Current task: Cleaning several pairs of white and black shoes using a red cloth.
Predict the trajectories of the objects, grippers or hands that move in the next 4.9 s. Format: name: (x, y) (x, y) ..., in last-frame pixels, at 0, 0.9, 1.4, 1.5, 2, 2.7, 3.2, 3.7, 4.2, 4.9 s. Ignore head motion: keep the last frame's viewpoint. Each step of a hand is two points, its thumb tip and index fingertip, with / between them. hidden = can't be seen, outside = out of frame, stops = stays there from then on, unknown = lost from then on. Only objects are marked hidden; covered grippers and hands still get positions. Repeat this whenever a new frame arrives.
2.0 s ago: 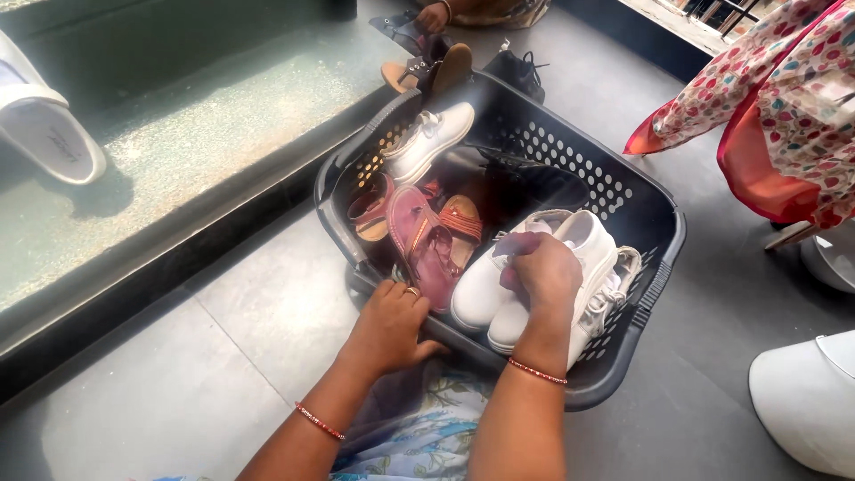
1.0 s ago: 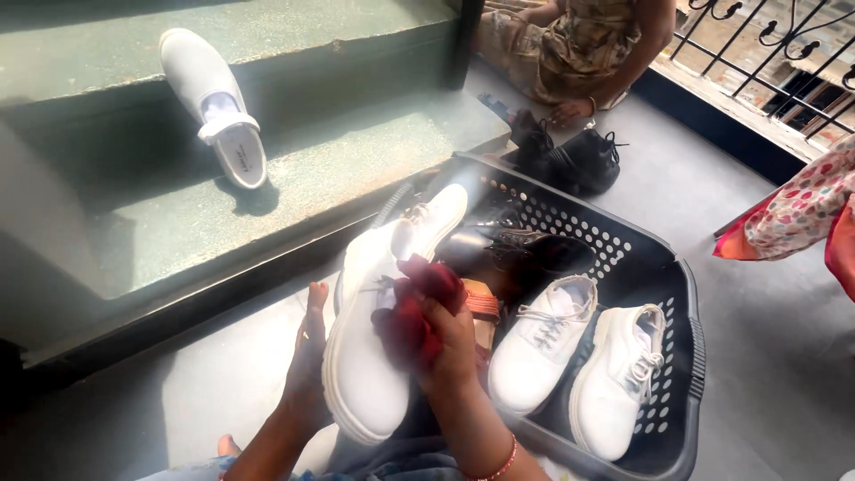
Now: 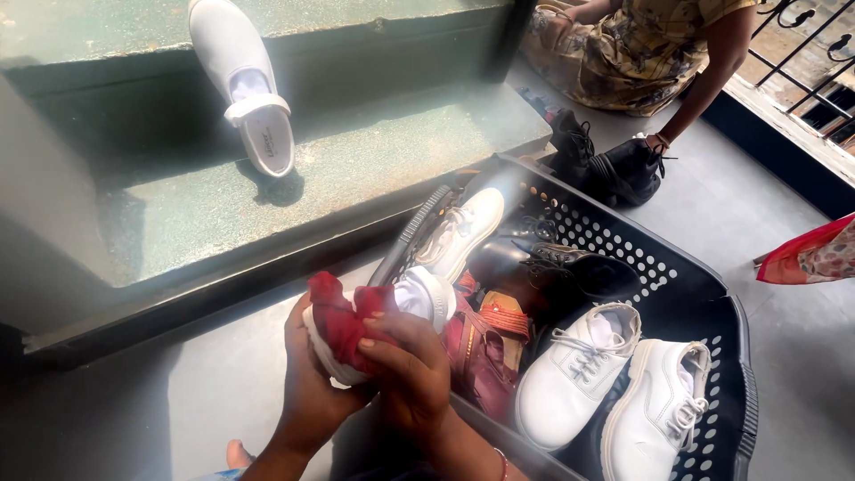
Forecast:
white strap shoe: (387, 321) (391, 365) (398, 386) (393, 388) (399, 384) (393, 372) (367, 323) (358, 325) (367, 331) (346, 323)
red cloth: (347, 321) (374, 336) (393, 311) (384, 310) (402, 318) (428, 312) (443, 291) (429, 314) (398, 345) (366, 362)
left hand: (387, 380)/(325, 292) (373, 430)/(351, 318) (380, 434)/(390, 351) (373, 438)/(384, 348) (358, 423)/(384, 349) (354, 424)/(365, 339) (362, 397)/(300, 290) (374, 387)/(295, 297) (377, 401)/(309, 292) (335, 386)/(282, 297)
right hand: (369, 360)/(362, 340) (392, 381)/(384, 353) (426, 338)/(410, 316) (424, 344)/(403, 322) (437, 333)/(412, 319) (461, 326)/(437, 309) (467, 311)/(456, 287) (421, 331)/(436, 311) (395, 375)/(401, 354) (391, 372)/(372, 369)

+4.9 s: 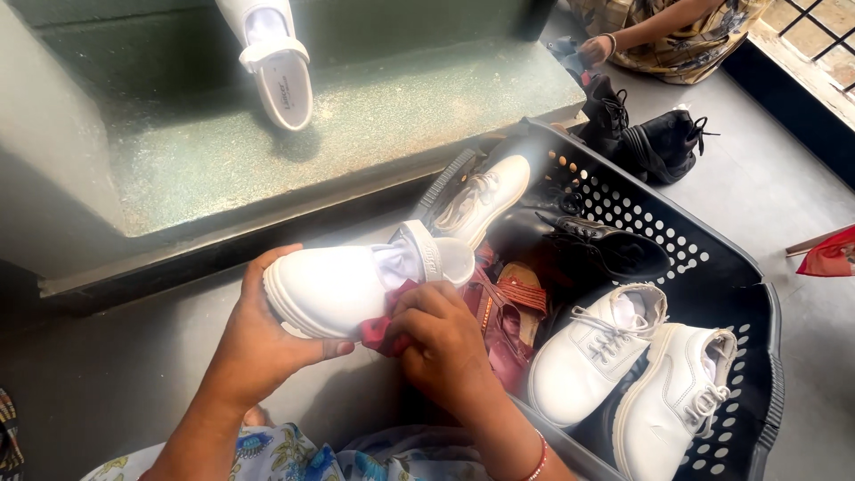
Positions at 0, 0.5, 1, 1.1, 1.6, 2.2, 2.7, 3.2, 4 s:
white strap shoe: (367, 283) (401, 306) (415, 355) (414, 345) (393, 337) (374, 323) (399, 331) (409, 331) (400, 341)
red cloth: (387, 325) (402, 330) (470, 294) (485, 290) (451, 282) (443, 288) (409, 319) (495, 286) (459, 274)
left hand: (354, 346)/(302, 251) (373, 380)/(355, 274) (382, 395)/(402, 351) (361, 379)/(390, 342) (357, 406)/(369, 298) (358, 395)/(362, 288) (380, 395)/(380, 287) (367, 415)/(384, 319) (377, 422)/(394, 306)
right hand: (412, 336)/(394, 332) (388, 387)/(382, 369) (494, 304)/(479, 291) (506, 297)/(493, 284) (472, 305)/(450, 286) (404, 352)/(392, 332) (441, 331)/(407, 299) (502, 275)/(509, 234) (491, 295)/(484, 272)

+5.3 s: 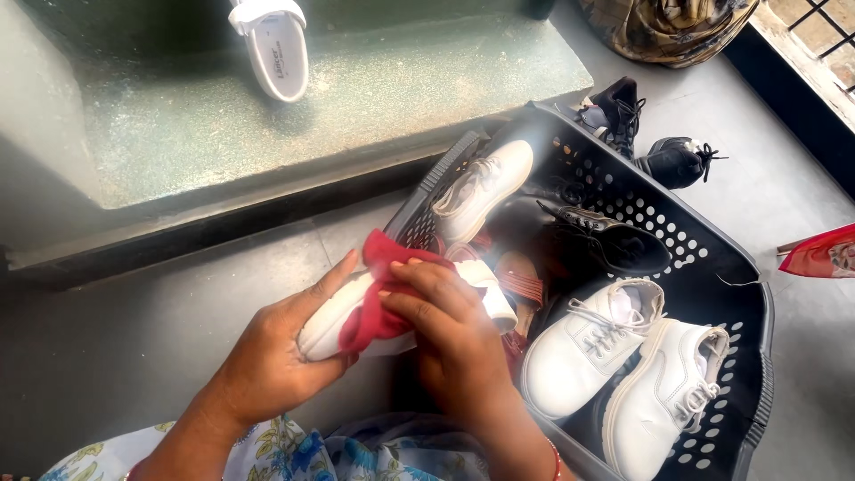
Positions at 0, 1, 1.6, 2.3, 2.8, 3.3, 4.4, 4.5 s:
white strap shoe: (394, 307) (394, 284) (390, 270) (392, 266) (392, 264) (392, 261) (403, 263) (399, 262)
red cloth: (382, 287) (502, 276) (487, 264) (477, 336) stops
left hand: (356, 365)/(359, 255) (339, 332)/(324, 232) (318, 334)/(319, 242) (318, 329)/(318, 239) (332, 339)/(318, 238) (332, 339)/(313, 238) (338, 318)/(354, 234) (337, 319)/(354, 232)
right hand: (420, 322)/(391, 296) (494, 299)/(482, 270) (484, 277)/(495, 248) (484, 267)/(492, 267) (462, 277)/(464, 282) (518, 263)/(506, 268) (480, 267)/(492, 292) (481, 266)/(498, 294)

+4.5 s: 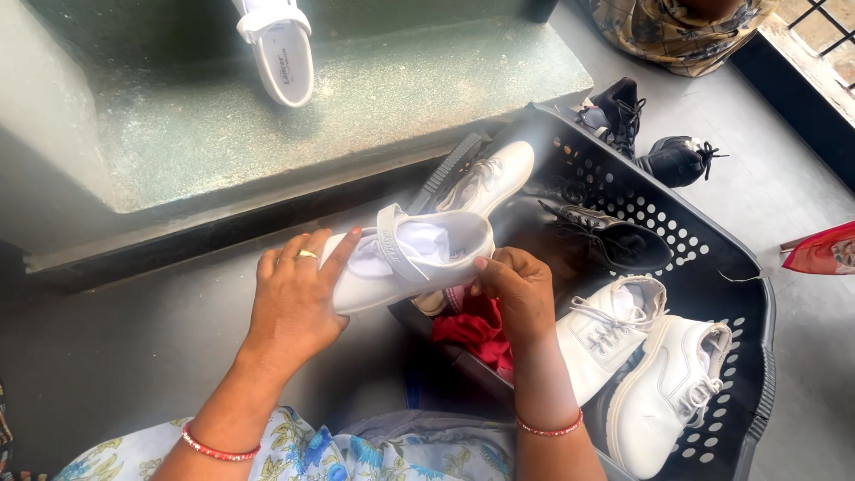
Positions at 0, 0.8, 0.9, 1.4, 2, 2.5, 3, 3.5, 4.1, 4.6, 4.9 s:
white strap shoe: (401, 258) (401, 246) (397, 239) (412, 258) (425, 260) (416, 269) (428, 262) (406, 269) (427, 263) (401, 268) (413, 266)
red cloth: (474, 331) (467, 331) (460, 338) (398, 249) (380, 278) (512, 240) (383, 290) (455, 250) (378, 288) (442, 247) (498, 235)
left hand: (340, 315)/(356, 229) (335, 307)/(347, 233) (336, 307)/(339, 233) (355, 321)/(360, 261) (382, 341)/(364, 270) (376, 331)/(372, 284) (375, 326)/(378, 270) (378, 326)/(380, 274) (372, 316)/(380, 253) (372, 328)/(382, 254) (372, 329)/(379, 254)
right hand: (482, 262)/(499, 290) (477, 321)/(473, 296) (491, 304)/(493, 284) (409, 290)/(429, 255) (395, 307)/(380, 280) (519, 261)/(520, 238) (376, 336)/(366, 329) (462, 271)/(450, 258) (372, 334)/(350, 319) (463, 273)/(447, 256) (501, 261)/(486, 238)

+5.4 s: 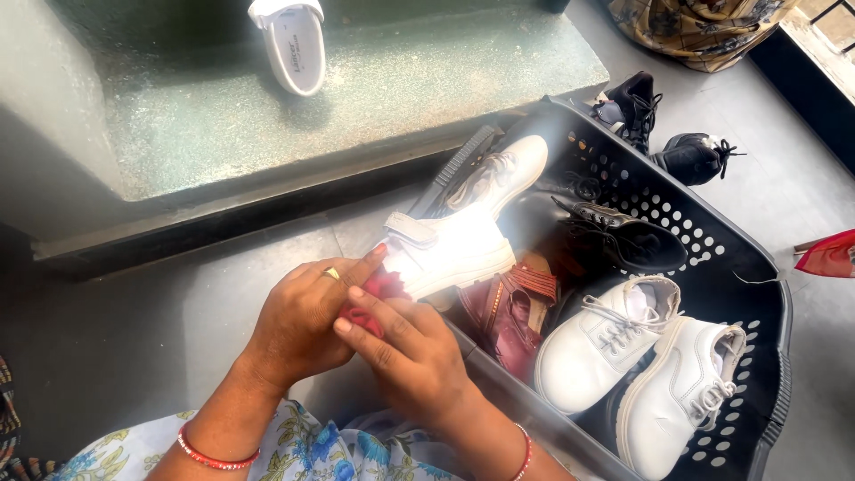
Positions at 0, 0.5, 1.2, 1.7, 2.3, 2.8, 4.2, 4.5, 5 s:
white strap shoe: (430, 259) (440, 259) (444, 268) (401, 271) (404, 287) (416, 272) (437, 274) (410, 303) (410, 288)
red cloth: (374, 301) (488, 273) (381, 301) (437, 265) (479, 263) (409, 278) (372, 353) (448, 298) (504, 260)
left hand: (378, 312)/(385, 243) (379, 330)/(374, 256) (394, 327)/(385, 259) (375, 320)/(367, 256) (367, 330)/(380, 280) (386, 339)/(378, 277) (366, 352)/(396, 284) (334, 337)/(387, 304) (320, 276)/(322, 246)
right hand: (373, 342)/(341, 323) (487, 282)/(467, 249) (368, 376)/(352, 353) (446, 295)/(434, 286) (505, 267)/(501, 268) (419, 320)/(415, 303) (363, 398)/(353, 345) (456, 317)/(454, 291) (491, 282)/(495, 251)

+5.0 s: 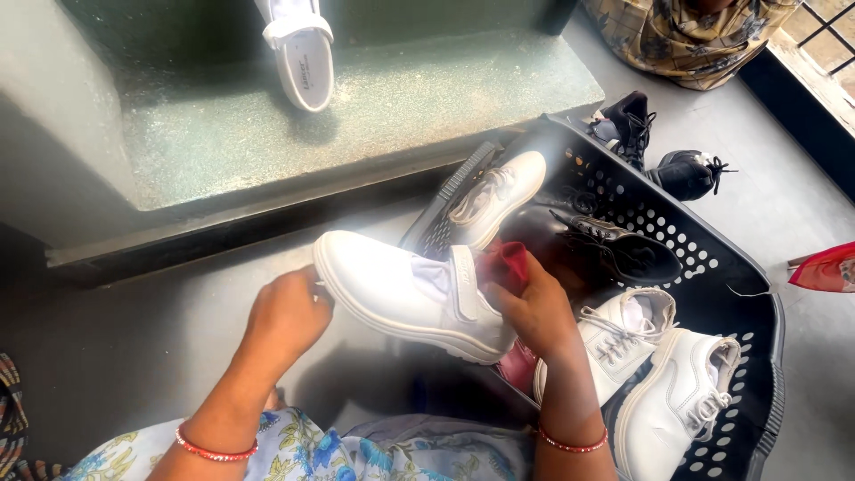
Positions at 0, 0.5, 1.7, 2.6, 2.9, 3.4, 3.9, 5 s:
white strap shoe: (412, 294) (374, 270) (388, 300) (186, 27) (134, 7) (129, 34) stops
white strap shoe: (298, 35) (298, 35) (298, 35) (298, 35) (298, 35) outside outside (198, 61)
red cloth: (504, 267) (512, 281) (480, 281) (256, 116) (208, 79) (329, 77) (281, 106) (534, 290)
left hand: (323, 283)/(325, 253) (329, 314)/(340, 249) (365, 349)/(378, 268) (173, 187)/(172, 159) (188, 186)/(202, 167) (220, 181)/(233, 174) (258, 180)/(271, 178) (470, 344)/(477, 327)
right hand: (491, 289)/(496, 258) (491, 282)/(503, 251) (489, 294)/(472, 264) (257, 116)/(251, 111) (203, 88)/(201, 68) (322, 63)/(354, 52) (278, 80)/(273, 86) (517, 301)/(533, 283)

